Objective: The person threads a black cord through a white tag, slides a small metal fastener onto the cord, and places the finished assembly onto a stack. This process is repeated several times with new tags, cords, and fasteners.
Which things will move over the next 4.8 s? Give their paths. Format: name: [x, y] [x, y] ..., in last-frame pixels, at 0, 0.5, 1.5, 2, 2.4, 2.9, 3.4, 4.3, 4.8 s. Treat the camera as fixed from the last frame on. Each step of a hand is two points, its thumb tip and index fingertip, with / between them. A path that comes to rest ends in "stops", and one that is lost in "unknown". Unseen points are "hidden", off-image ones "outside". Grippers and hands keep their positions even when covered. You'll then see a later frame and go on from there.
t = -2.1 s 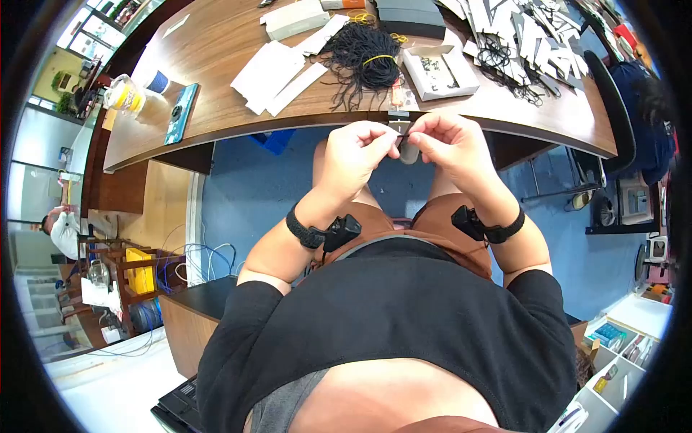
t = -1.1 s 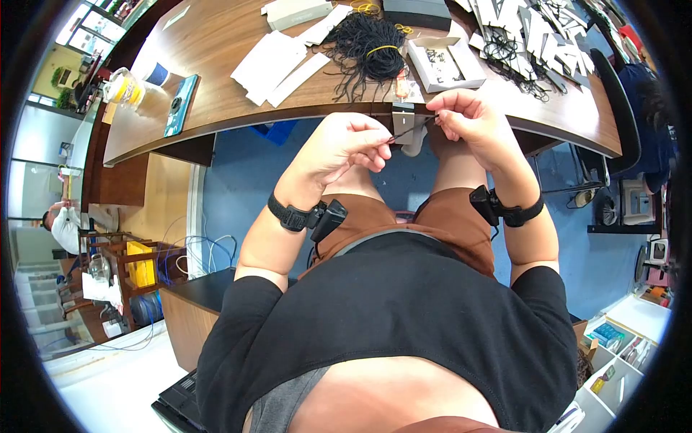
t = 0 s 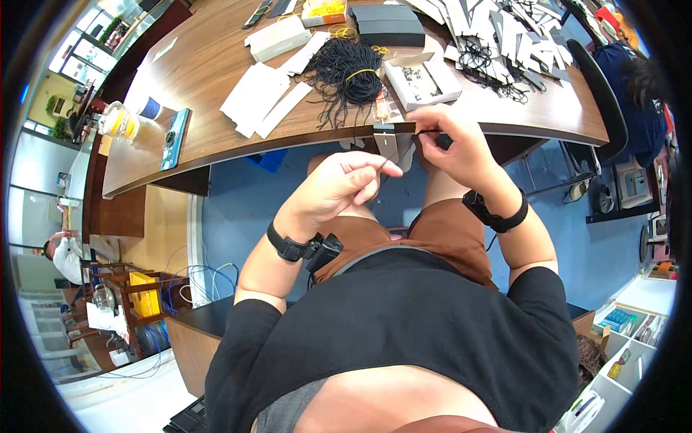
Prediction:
white paper tag: [386, 146] [386, 146] [386, 146] [380, 144] [370, 143] [378, 153] [378, 172] stops
black cord: [407, 150] [396, 162] [383, 140] [385, 148] [375, 160] [379, 155] [374, 170] [378, 169] [385, 159]
left hand: [376, 173]/[397, 175] [364, 178]/[368, 193] [367, 143]/[367, 145] [383, 157]/[387, 155] [384, 161]/[387, 160] [374, 172]/[378, 175] [377, 178]/[381, 182] [364, 170]/[368, 172] [363, 163]/[377, 155]
right hand: [426, 136]/[414, 123] [416, 153]/[413, 150] [403, 140]/[402, 144] [397, 140]/[394, 127] [389, 142]/[389, 133] [389, 149]/[391, 141] [383, 169]/[385, 165] [396, 163]/[375, 138] [384, 166]/[379, 158]

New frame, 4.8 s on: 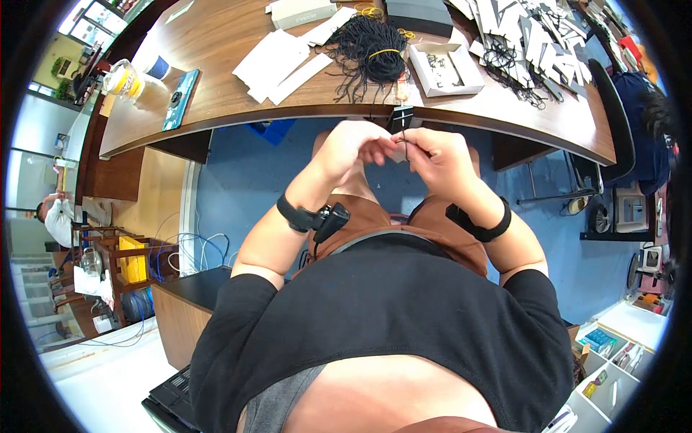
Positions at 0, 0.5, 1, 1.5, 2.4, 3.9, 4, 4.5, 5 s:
white paper tag: [397, 153] [401, 156] [410, 158] [565, 62] hidden hidden hidden hidden hidden
black cord: [403, 140] [422, 137] [427, 156] hidden hidden hidden hidden hidden hidden
white paper tag: [301, 78] [301, 78] [301, 78] [305, 70] [402, 153] [402, 120] stops
black cord: hidden hidden hidden hidden hidden [386, 144] [390, 141] [399, 151] [407, 147]
left hand: [380, 141]/[394, 135] [407, 164]/[414, 141] [408, 169]/[419, 115] [304, 82]/[298, 74] [397, 145]/[394, 150] [390, 120]/[409, 131] [392, 121]/[408, 127] [399, 132]/[412, 134] [397, 164]/[406, 173]
right hand: [402, 147]/[397, 138] [445, 118]/[439, 112] [430, 130]/[426, 136] [552, 51]/[577, 55] [405, 139]/[402, 142] [395, 166]/[399, 163] [395, 179]/[398, 175] [420, 130]/[410, 136] [415, 136]/[401, 145]

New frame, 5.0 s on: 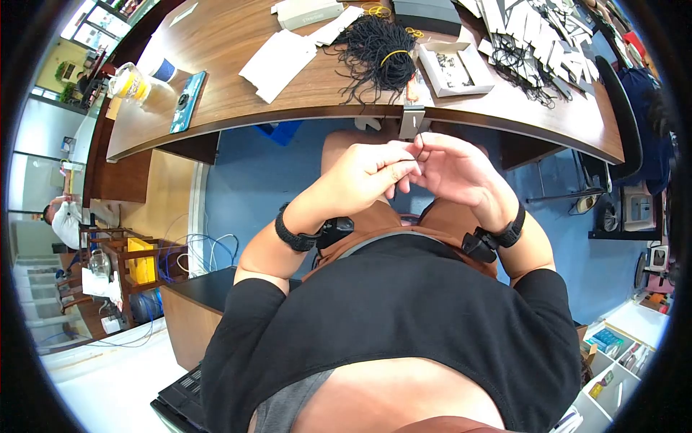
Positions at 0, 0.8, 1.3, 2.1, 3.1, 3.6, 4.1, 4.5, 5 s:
black cord: [419, 149] [439, 151] [439, 159] [427, 150] [433, 135] [432, 126] [419, 117] stops
left hand: [410, 167]/[418, 175] [405, 188]/[413, 198] [414, 132]/[422, 133] [421, 133]/[423, 131] [432, 139]/[435, 133] [424, 130]/[424, 129] [413, 123]/[416, 122] [413, 120]/[416, 121] [409, 118]/[412, 118]
right hand: [428, 138]/[414, 146] [480, 125]/[478, 125] [443, 166]/[446, 166] [442, 143]/[436, 138] [440, 140]/[436, 134] [440, 125]/[437, 123] [454, 77]/[458, 73] [457, 72]/[457, 68] [457, 73]/[455, 74]

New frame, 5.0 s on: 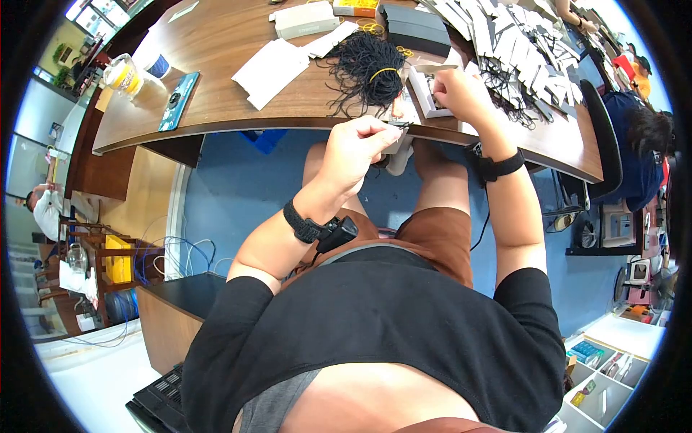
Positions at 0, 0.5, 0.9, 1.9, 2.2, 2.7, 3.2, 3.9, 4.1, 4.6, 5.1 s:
black cord: [403, 130] [399, 124] [397, 117] [397, 127] [391, 128] [372, 167] [370, 163] [370, 164] [369, 165] [367, 180] [383, 150]
small metal fastener: hidden hidden [427, 111] [401, 126] [394, 127] [393, 136] [397, 137] [392, 143] [396, 142] stops
left hand: [393, 133]/[396, 134] [391, 129]/[394, 129] [387, 124]/[389, 125] [389, 130]/[394, 130] [383, 129]/[383, 130] [384, 137]/[384, 138] [391, 142]/[389, 143] [382, 147]/[384, 148] [390, 144]/[389, 145] [380, 131]/[390, 138] [395, 157]/[393, 152]
right hand: [442, 93]/[440, 93] [457, 74]/[458, 59] [438, 103]/[439, 87] [408, 125]/[411, 116] [398, 134]/[397, 113] [403, 140]/[401, 129] [406, 142]/[402, 123] [402, 153]/[398, 131] [405, 147]/[407, 140] [415, 168]/[408, 155] [402, 151]/[405, 148]

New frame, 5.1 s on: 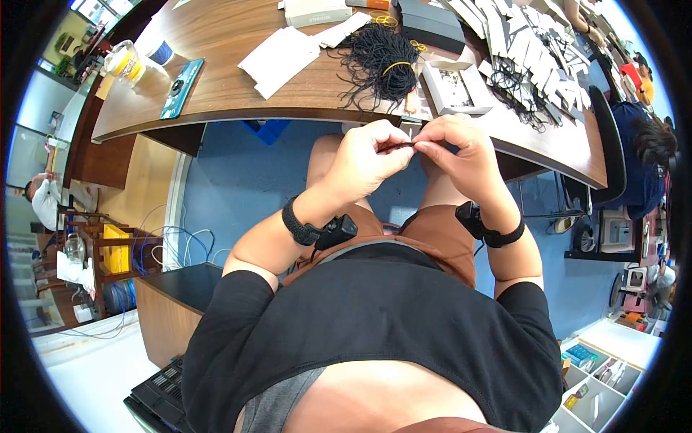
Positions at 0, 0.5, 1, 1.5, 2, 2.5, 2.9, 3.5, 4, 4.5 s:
black cord: [398, 146] [401, 149] [399, 145] [401, 164] [398, 163] [417, 141] [428, 142] [423, 133] [409, 136] [410, 156]
left hand: [410, 154]/[409, 149] [408, 152]/[409, 151] [412, 149]/[407, 146] [406, 137]/[404, 137] [403, 134]/[406, 134] [410, 141]/[412, 143] [413, 146]/[415, 143] [404, 134]/[404, 135] [397, 132]/[403, 135] [403, 156]/[402, 155]
right hand: [419, 148]/[422, 145] [427, 145]/[421, 155] [421, 144]/[418, 154] [415, 143]/[419, 142] [417, 143]/[419, 132] [422, 144]/[427, 140] [440, 141]/[439, 142] [445, 132]/[444, 127] [418, 141]/[419, 136] [413, 157]/[414, 153]

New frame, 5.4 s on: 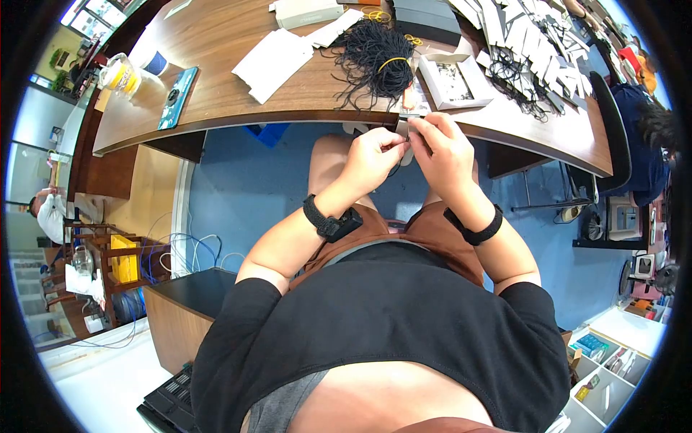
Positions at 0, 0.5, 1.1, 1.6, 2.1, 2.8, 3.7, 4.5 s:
white paper tag: [402, 130] [403, 136] [404, 154] [411, 157] [434, 156] hidden [417, 185] [450, 204]
black cord: [397, 160] [398, 157] [392, 168] [401, 150] [416, 149] [399, 155] [435, 148] [432, 159]
left hand: [404, 148]/[406, 145] [406, 147]/[402, 146] [399, 159]/[402, 161] [387, 159]/[387, 162] [389, 164]/[386, 166] [398, 156]/[408, 157] [419, 178]/[434, 159] [438, 186]/[440, 140]
right hand: [415, 135]/[414, 122] [414, 137]/[416, 128] [408, 145]/[409, 143] [437, 129]/[428, 133] [460, 130]/[454, 132] [404, 165]/[407, 157] [448, 147]/[456, 140] [457, 139]/[452, 139]

